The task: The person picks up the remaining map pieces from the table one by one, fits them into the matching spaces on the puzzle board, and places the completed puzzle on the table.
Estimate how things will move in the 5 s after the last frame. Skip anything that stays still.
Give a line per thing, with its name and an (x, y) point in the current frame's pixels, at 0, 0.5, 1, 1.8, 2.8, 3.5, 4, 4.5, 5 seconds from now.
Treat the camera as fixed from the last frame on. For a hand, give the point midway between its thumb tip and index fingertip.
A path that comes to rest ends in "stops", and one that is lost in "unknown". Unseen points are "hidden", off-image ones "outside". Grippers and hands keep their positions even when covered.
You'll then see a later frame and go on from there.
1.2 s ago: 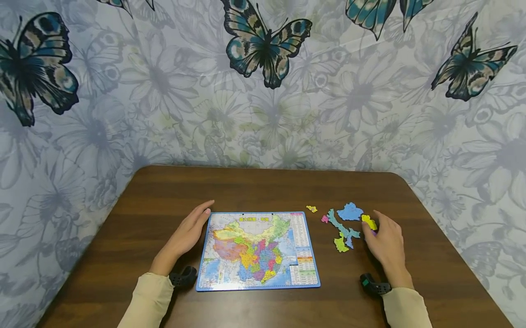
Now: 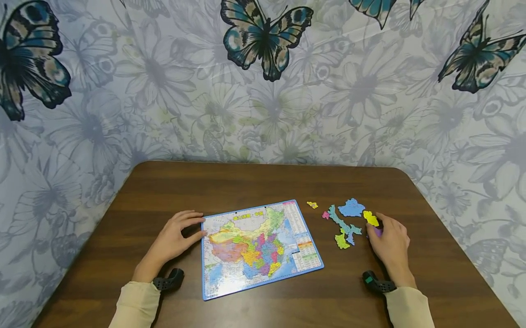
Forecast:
large yellow map piece: (371, 218) (371, 218) (370, 218) (371, 218) (362, 212) (350, 211) (336, 211) (323, 213) (313, 215)
left hand: (204, 228) (206, 231) (211, 232) (215, 233) unknown
right hand: (376, 221) (374, 221) (374, 220) (374, 219) (365, 216) (353, 215) (340, 215) (327, 217) (316, 219)

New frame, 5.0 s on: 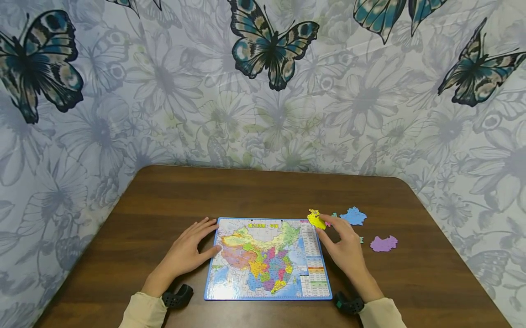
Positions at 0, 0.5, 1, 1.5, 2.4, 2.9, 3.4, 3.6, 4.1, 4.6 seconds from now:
large yellow map piece: (316, 221) (311, 219) (299, 219) (283, 223) (266, 232) (260, 235) (252, 241) (250, 243) (249, 248) (247, 252)
right hand: (319, 226) (313, 224) (301, 224) (285, 227) (266, 235) (259, 238) (251, 244) (249, 246) (248, 251) (246, 255)

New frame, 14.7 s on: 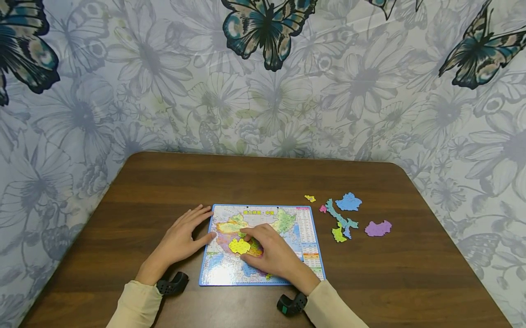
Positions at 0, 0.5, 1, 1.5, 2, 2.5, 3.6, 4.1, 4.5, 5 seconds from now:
right hand: (239, 247) (240, 245) (247, 238) (249, 239) (247, 240) (245, 244) stops

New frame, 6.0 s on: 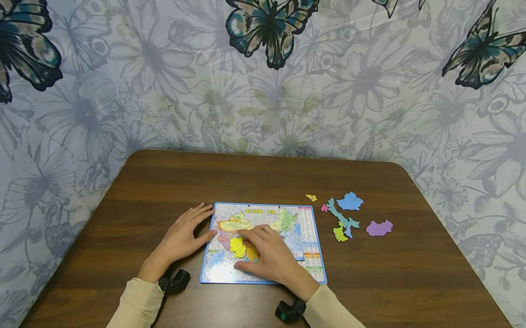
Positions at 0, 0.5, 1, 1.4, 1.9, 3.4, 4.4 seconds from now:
right hand: (234, 250) (235, 247) (235, 247) (233, 248) (234, 248) (248, 240) (245, 243)

